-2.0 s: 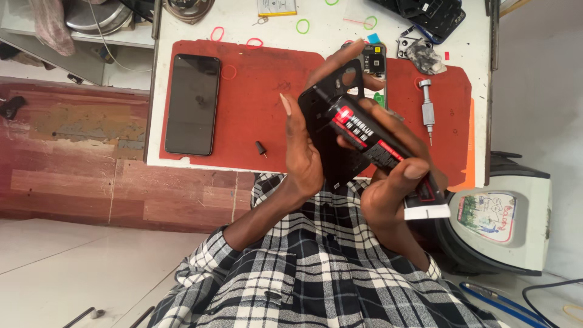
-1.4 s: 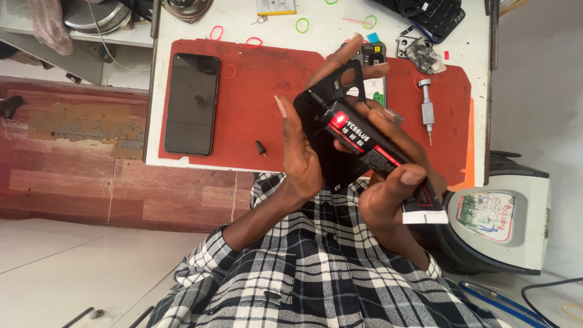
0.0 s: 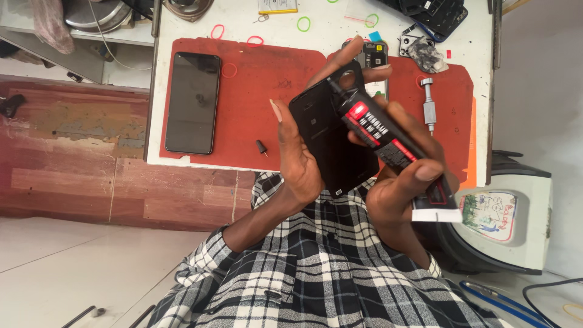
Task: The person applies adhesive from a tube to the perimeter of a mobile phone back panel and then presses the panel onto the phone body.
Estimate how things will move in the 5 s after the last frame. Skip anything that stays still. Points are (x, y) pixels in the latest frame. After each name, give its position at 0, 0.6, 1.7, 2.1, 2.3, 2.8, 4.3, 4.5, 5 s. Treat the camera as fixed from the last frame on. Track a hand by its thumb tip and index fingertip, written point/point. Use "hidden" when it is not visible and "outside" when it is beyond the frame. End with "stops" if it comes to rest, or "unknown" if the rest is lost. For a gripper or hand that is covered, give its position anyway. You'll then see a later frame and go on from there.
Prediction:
black phone back panel: (333, 129) (336, 130) (336, 131) (334, 130) (334, 121) (376, 113) (356, 110) stops
black and red glue tube: (397, 149) (410, 146) (421, 142) (421, 143) (455, 137) (498, 86) (366, 168) (363, 172) (363, 172)
left hand: (264, 110)/(349, 58) (301, 132)/(309, 85) (314, 138)/(277, 107) (285, 127)/(317, 91) (259, 114)/(325, 49) (304, 179)/(294, 47) (328, 79)/(382, 66) stops
right hand: (437, 169)/(394, 111) (446, 165)/(409, 107) (458, 162)/(418, 106) (463, 161)/(426, 105) (507, 156)/(469, 103) (533, 110)/(485, 68) (400, 189)/(355, 132) (394, 191)/(353, 135) (398, 188)/(353, 137)

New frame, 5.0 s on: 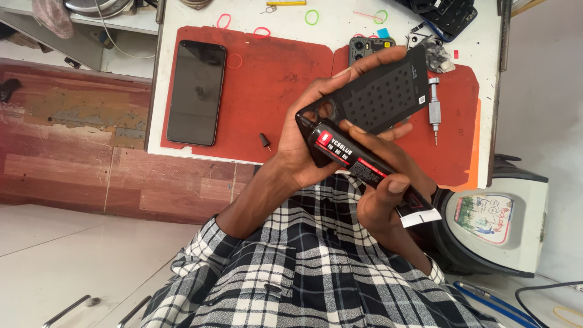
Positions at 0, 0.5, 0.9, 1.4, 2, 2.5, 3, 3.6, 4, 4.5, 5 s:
black and red glue tube: (369, 169) (375, 166) (376, 166) (376, 164) (377, 167) (382, 162) (382, 160) (383, 159) (395, 152) (389, 154) (385, 156)
left hand: (337, 74)/(390, 62) (339, 75)/(391, 61) (340, 74)/(393, 63) (338, 74)/(390, 62) (338, 75)/(392, 64) (336, 75)/(388, 62) (332, 71)/(386, 61) (333, 68)/(386, 60) (332, 66)/(383, 62) (329, 67)/(380, 57) (326, 68)/(377, 56)
right hand: (405, 186)/(359, 134) (409, 181)/(360, 131) (414, 178)/(366, 134) (413, 178)/(365, 132) (415, 179)/(367, 134) (417, 173)/(371, 129) (416, 169)/(376, 128) (416, 168)/(381, 132) (426, 162)/(385, 123) (419, 160)/(384, 127) (416, 162)/(380, 130)

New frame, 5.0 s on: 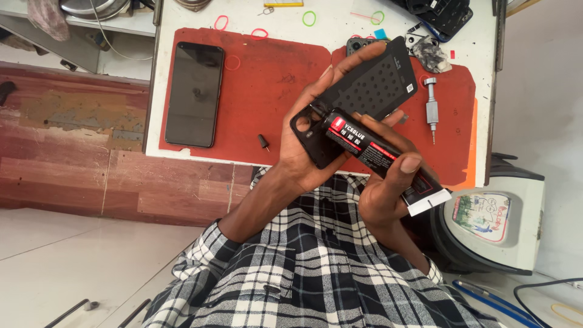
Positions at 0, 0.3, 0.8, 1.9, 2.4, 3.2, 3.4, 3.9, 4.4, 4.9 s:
black and red glue tube: (382, 157) (393, 151) (388, 154) (403, 146) (401, 147) (399, 149) (396, 150) (411, 142) (404, 146) (414, 143)
right hand: (413, 162)/(377, 131) (424, 155)/(389, 126) (422, 159)/(386, 129) (434, 151)/(399, 122) (431, 152)/(397, 119) (432, 155)/(394, 119) (427, 156)/(390, 120) (442, 147)/(403, 113) (435, 152)/(400, 115) (442, 146)/(407, 110)

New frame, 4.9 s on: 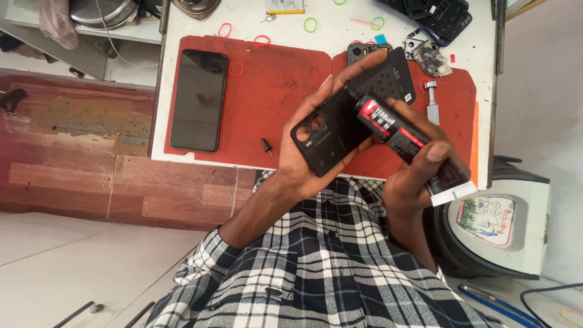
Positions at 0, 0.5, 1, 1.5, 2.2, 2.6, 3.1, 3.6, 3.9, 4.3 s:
black and red glue tube: (411, 145) (411, 143) (402, 149) (408, 145) (416, 141) (413, 143) (421, 138) (416, 141) (421, 138) (425, 134)
right hand: (438, 148)/(404, 113) (437, 145)/(405, 115) (428, 148)/(394, 116) (435, 145)/(404, 114) (442, 139)/(412, 111) (439, 142)/(407, 112) (445, 138)/(415, 109) (440, 136)/(412, 107) (445, 136)/(414, 109) (449, 135)/(418, 108)

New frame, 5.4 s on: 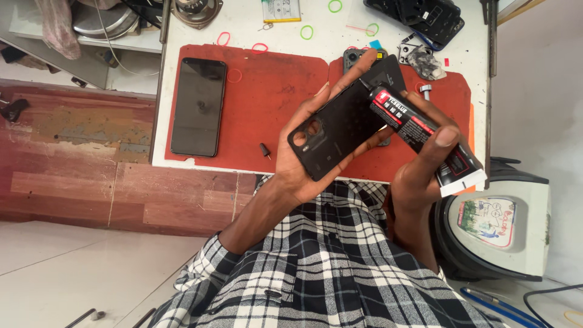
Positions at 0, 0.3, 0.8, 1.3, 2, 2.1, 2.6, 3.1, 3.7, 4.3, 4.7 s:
black and red glue tube: (424, 137) (421, 137) (435, 128) (433, 129) (442, 122) (435, 127) (443, 120) (436, 127) (453, 117) stops
left hand: (322, 85)/(367, 56) (320, 83)/(367, 56) (321, 85)/(364, 56) (320, 88)/(369, 73) (319, 90)/(370, 73) (321, 88)/(368, 64) (321, 88)/(366, 62) (321, 86)/(369, 71) (322, 86)/(371, 62) stops
right hand: (447, 129)/(421, 106) (447, 130)/(416, 107) (459, 120)/(428, 95) (456, 122)/(426, 98) (464, 115)/(429, 94) (459, 118)/(427, 97) (467, 112)/(434, 90) (462, 117)/(430, 96) (478, 110)/(449, 89) stops

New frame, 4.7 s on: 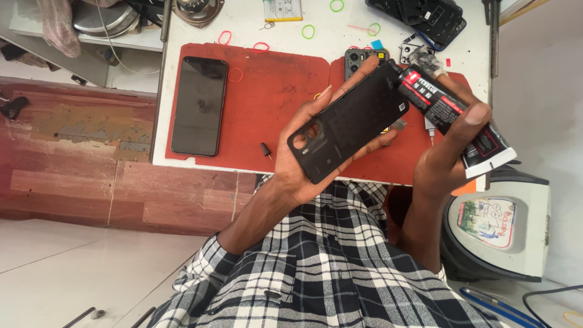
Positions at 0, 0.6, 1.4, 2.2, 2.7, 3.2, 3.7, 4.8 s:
black phone back panel: (348, 121) (345, 139) (349, 144) (352, 145) (350, 146) stops
black and red glue tube: (453, 118) (485, 118) (432, 147) (405, 153) (408, 153) (409, 153) (414, 150) (420, 146)
left hand: (323, 88)/(369, 63) (328, 122)/(359, 66) (298, 90)/(368, 85) (317, 97)/(372, 83) (316, 101)/(372, 84) (313, 101)/(369, 84) stops
right hand: (477, 109)/(448, 88) (527, 125)/(472, 90) (471, 153)/(425, 118) (431, 156)/(398, 121) (435, 156)/(399, 121) (436, 157)/(403, 120) (442, 153)/(408, 121) (448, 148)/(413, 117)

